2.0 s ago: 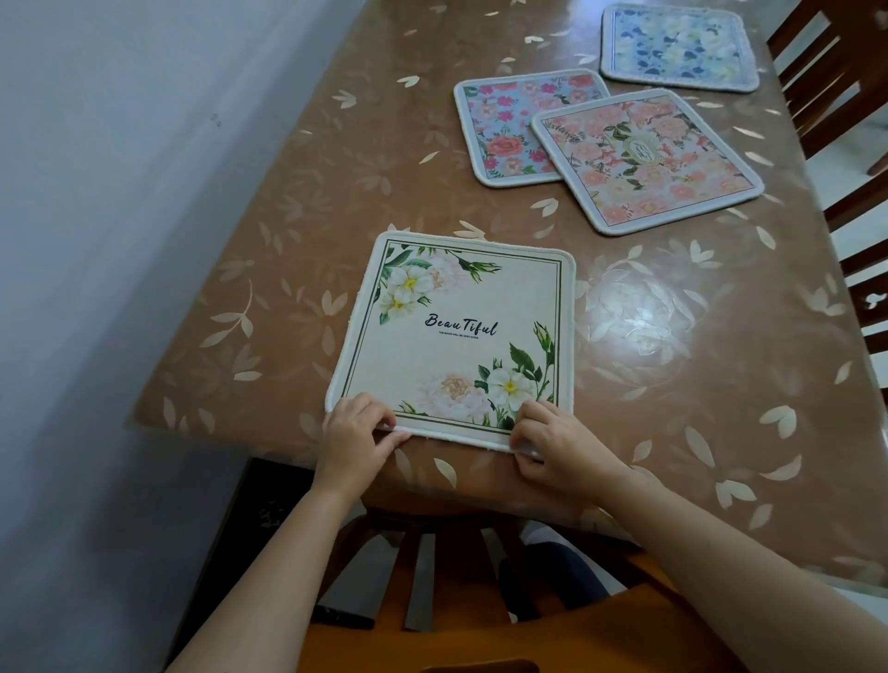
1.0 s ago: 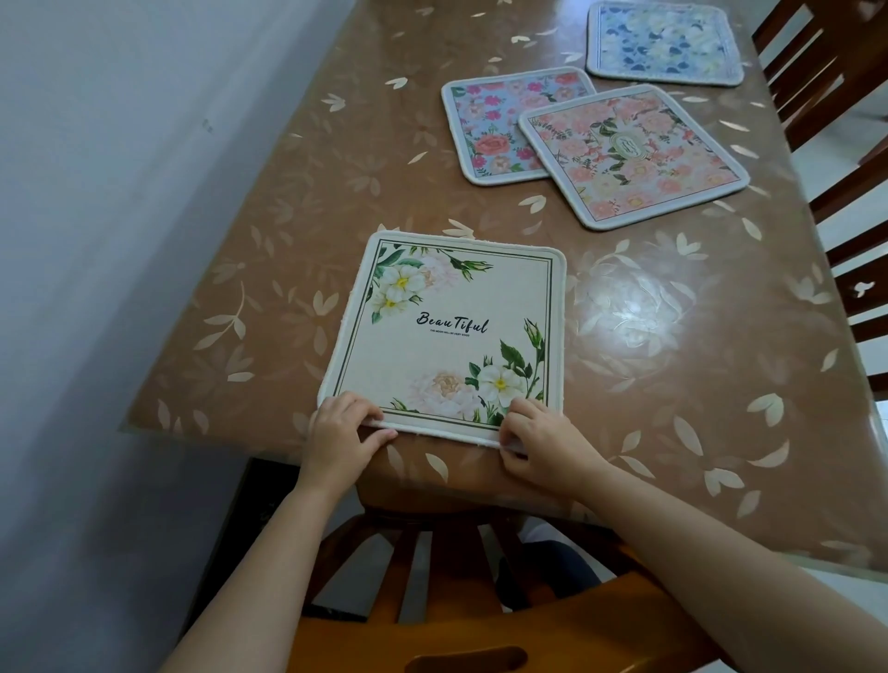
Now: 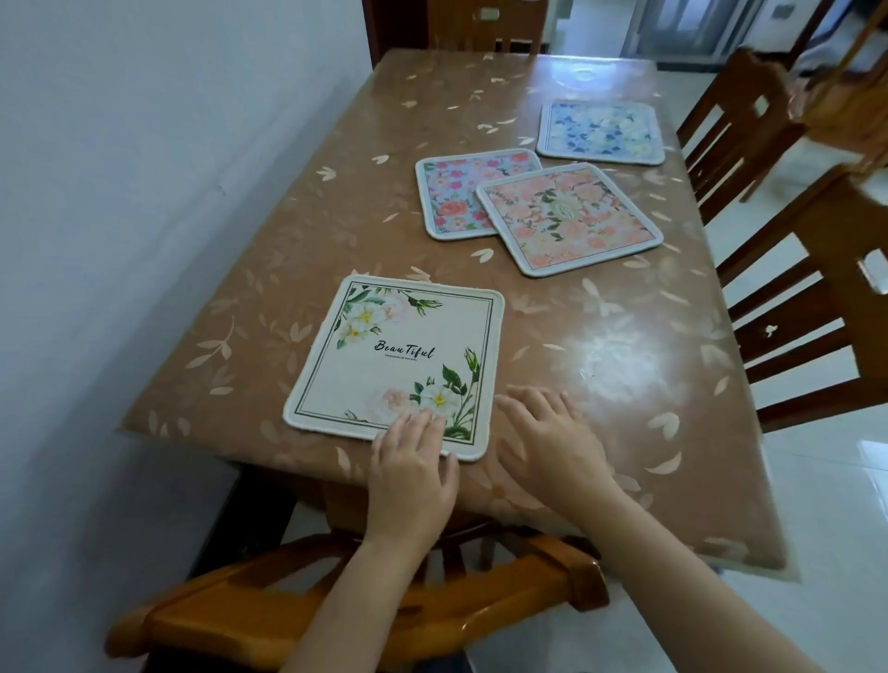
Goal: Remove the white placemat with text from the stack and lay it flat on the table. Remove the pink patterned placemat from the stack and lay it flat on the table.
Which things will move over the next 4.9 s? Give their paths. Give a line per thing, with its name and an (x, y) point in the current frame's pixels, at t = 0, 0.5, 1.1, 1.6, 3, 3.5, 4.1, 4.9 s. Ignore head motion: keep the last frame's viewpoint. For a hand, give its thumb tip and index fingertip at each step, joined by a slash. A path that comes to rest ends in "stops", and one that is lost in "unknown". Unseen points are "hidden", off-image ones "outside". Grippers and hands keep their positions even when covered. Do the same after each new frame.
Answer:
left hand: (454, 448)/(442, 408) (647, 497)/(626, 445) (796, 401)/(781, 357) (833, 340)/(824, 300) outside (780, 187)/(757, 178) (675, 223)/(650, 222) (660, 235)/(660, 232)
right hand: (501, 441)/(500, 398) (689, 494)/(680, 436) (861, 401)/(871, 352) (885, 335)/outside outside (797, 161)/(775, 140) (676, 203)/(653, 190) (656, 223)/(641, 221)

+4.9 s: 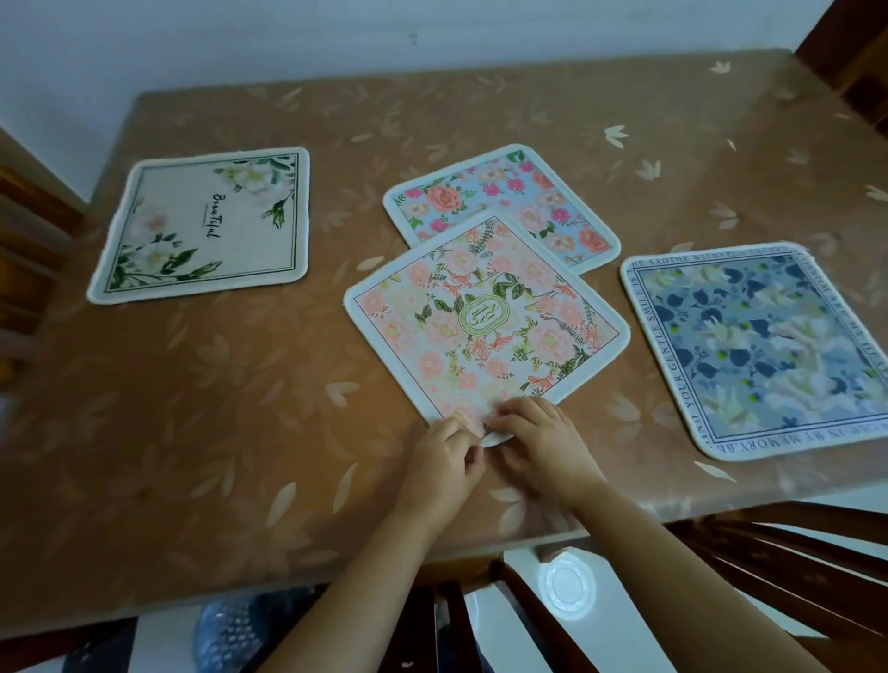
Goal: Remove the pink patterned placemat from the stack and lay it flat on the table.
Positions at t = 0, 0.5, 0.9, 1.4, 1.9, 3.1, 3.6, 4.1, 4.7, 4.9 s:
pink floral placemat: (484, 315) (452, 350) (423, 366) (405, 383) (372, 387) (357, 393) (359, 392) (357, 393) (342, 388) (342, 388)
left hand: (473, 456)/(474, 452) (342, 462)/(352, 458) (327, 484)/(325, 472) (399, 498)/(406, 489) (353, 511)/(352, 492) (257, 539)/(264, 531) (266, 557)/(274, 537) (294, 555)/(296, 551) (273, 548)/(267, 526) (271, 549)/(269, 536)
right hand: (503, 447)/(492, 421) (492, 451)/(489, 432) (479, 471)/(473, 458) (439, 505)/(438, 493) (403, 501)/(399, 498) (438, 492)/(433, 496) (457, 498)/(456, 483) (454, 489)/(455, 474) (471, 496)/(459, 482) (471, 490)/(461, 484)

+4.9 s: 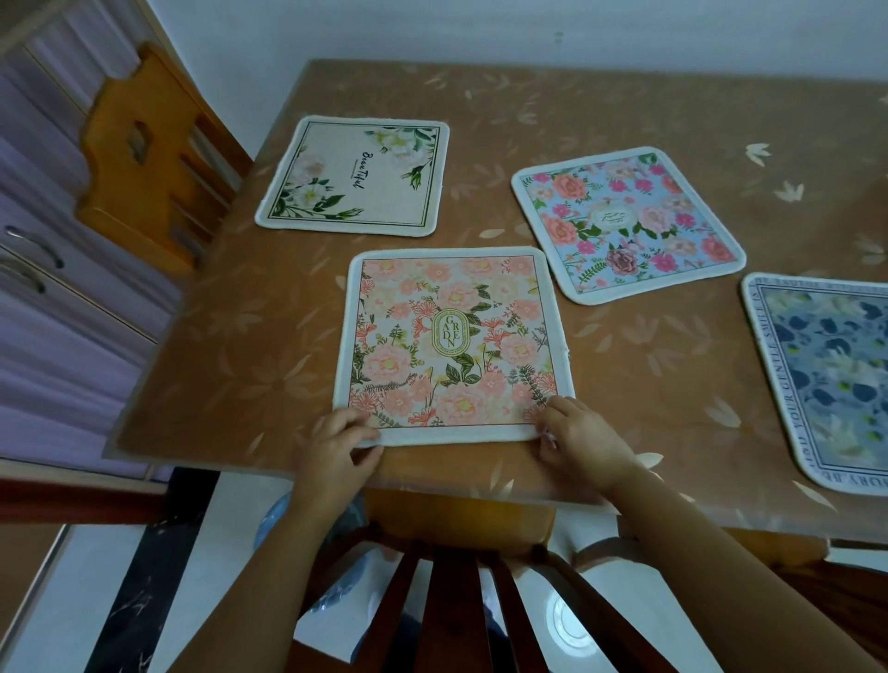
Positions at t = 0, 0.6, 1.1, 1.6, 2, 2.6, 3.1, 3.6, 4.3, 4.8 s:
pink floral placemat: (451, 336) (476, 352) (490, 354) (492, 354) (496, 345) (496, 344) (503, 345) stops
left hand: (374, 453)/(375, 441) (382, 456)/(381, 444) (398, 462)/(396, 454) (402, 464)/(400, 458) (406, 453)/(404, 441) (406, 453)/(407, 446) (416, 454)/(415, 447) stops
right hand: (560, 449)/(553, 440) (557, 476)/(554, 469) (583, 485)/(580, 476) (588, 487)/(592, 476) (590, 476)/(591, 467) (592, 471)/(597, 463) (601, 478)/(604, 464) (604, 478)/(605, 467) (604, 473)/(607, 463) (611, 472)/(613, 461)

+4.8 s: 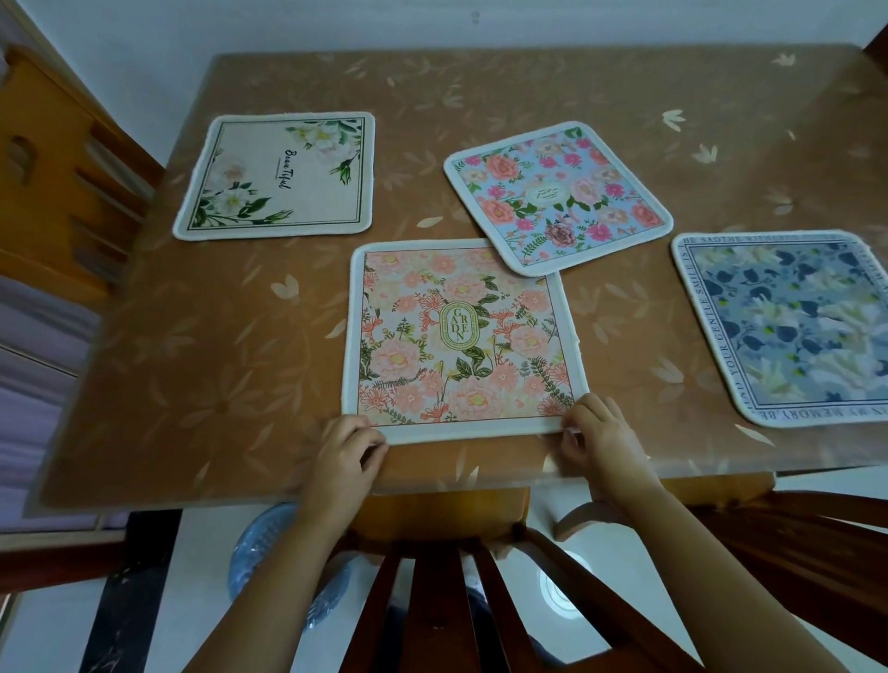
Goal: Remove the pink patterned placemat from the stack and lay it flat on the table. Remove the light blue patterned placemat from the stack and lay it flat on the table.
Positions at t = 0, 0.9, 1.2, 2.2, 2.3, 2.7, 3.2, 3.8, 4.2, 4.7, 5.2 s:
left hand: (378, 453)/(379, 446) (378, 452)/(377, 443) (382, 453)/(382, 448) (379, 453)/(378, 448) (380, 453)/(378, 447) (407, 440)/(394, 410) (514, 554)/(508, 495) outside outside outside (700, 294)/(687, 269)
right hand: (571, 443)/(572, 432) (564, 443)/(567, 433) (566, 436)/(573, 428) (568, 445)/(568, 435) (567, 445)/(569, 435) (561, 425)/(564, 387) (638, 564)/(666, 497) outside outside outside (798, 280)/(790, 241)

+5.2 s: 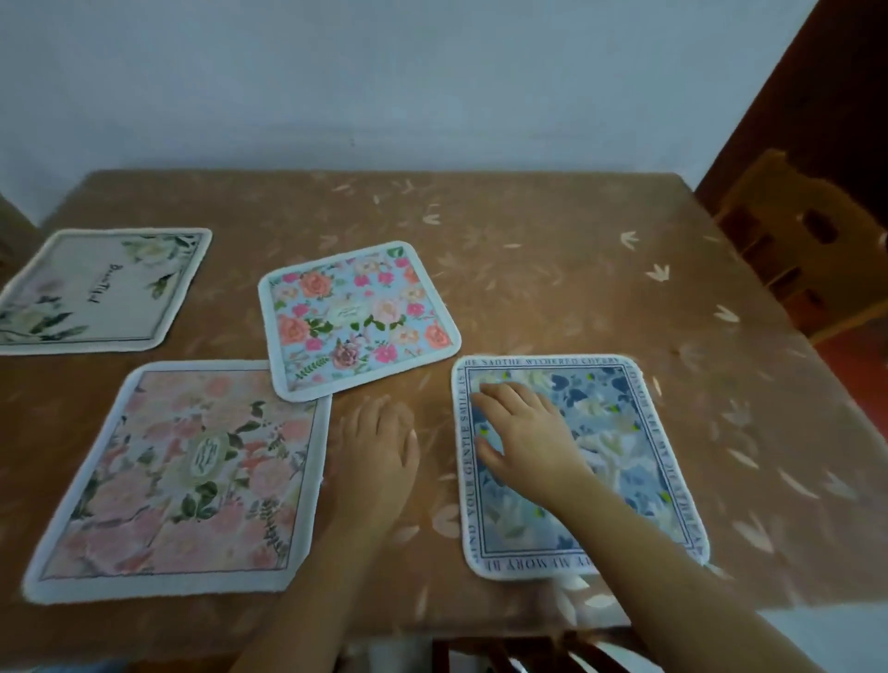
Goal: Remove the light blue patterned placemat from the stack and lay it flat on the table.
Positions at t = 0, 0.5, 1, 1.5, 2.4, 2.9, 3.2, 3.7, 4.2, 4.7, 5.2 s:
light blue placemat with pink roses: (354, 315) (354, 315) (353, 314) (357, 315) (560, 430) (722, 487) (780, 498) (780, 444) (794, 395) (815, 374) (752, 336)
left hand: (405, 439)/(396, 413) (366, 407)/(356, 385) (357, 385)/(354, 376) (361, 371)/(358, 363) (565, 505)/(567, 497) (786, 573)/(781, 562) (878, 585)/(868, 574) (879, 499)/(871, 489) (885, 431)/outside outside (821, 320)/(823, 315)
right hand: (478, 433)/(474, 393) (410, 389)/(407, 363) (386, 377)/(379, 358) (395, 354)/(392, 351) (631, 492)/(623, 484) (842, 547)/(825, 537) outside outside outside/(884, 392) outside/(875, 356) (802, 288)/(799, 292)

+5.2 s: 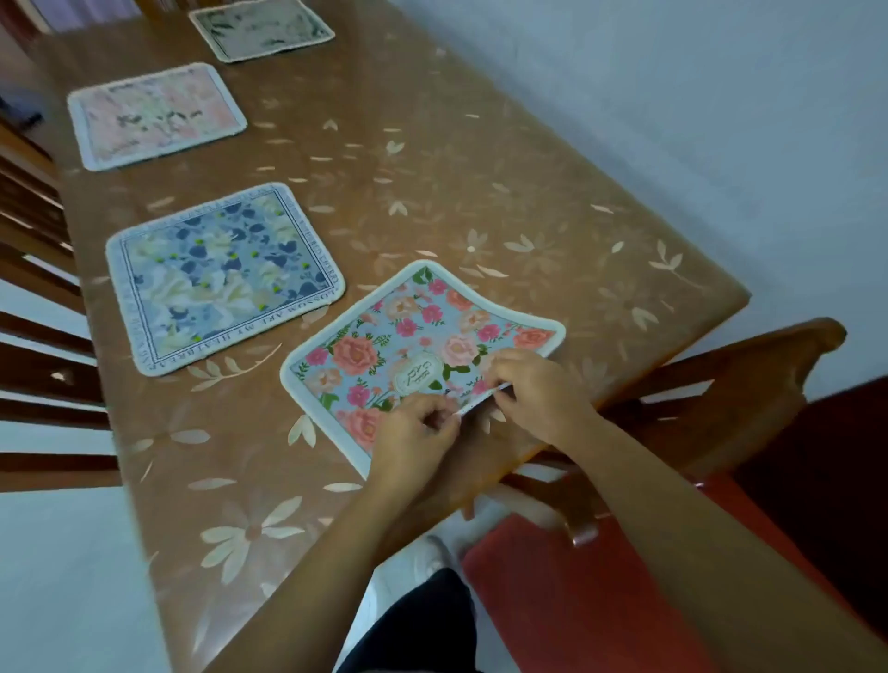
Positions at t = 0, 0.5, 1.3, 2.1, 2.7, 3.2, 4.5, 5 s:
light blue placemat with pink roses: (418, 372) (443, 341) (498, 319) (494, 310) (521, 292) (523, 289) (516, 290) (516, 292)
left hand: (453, 415)/(457, 411) (518, 377)/(518, 376) (538, 394)/(517, 368) (533, 392)/(505, 368) (551, 376)/(534, 358) (538, 376)/(527, 368) (526, 382)/(524, 380) (526, 384)/(523, 381)
right hand: (502, 389)/(491, 385) (538, 349)/(534, 348) (563, 346)/(557, 334) (573, 376)/(568, 367) (610, 327)/(607, 324) (617, 327)/(610, 324) (611, 329)/(608, 328) (609, 331)/(605, 329)

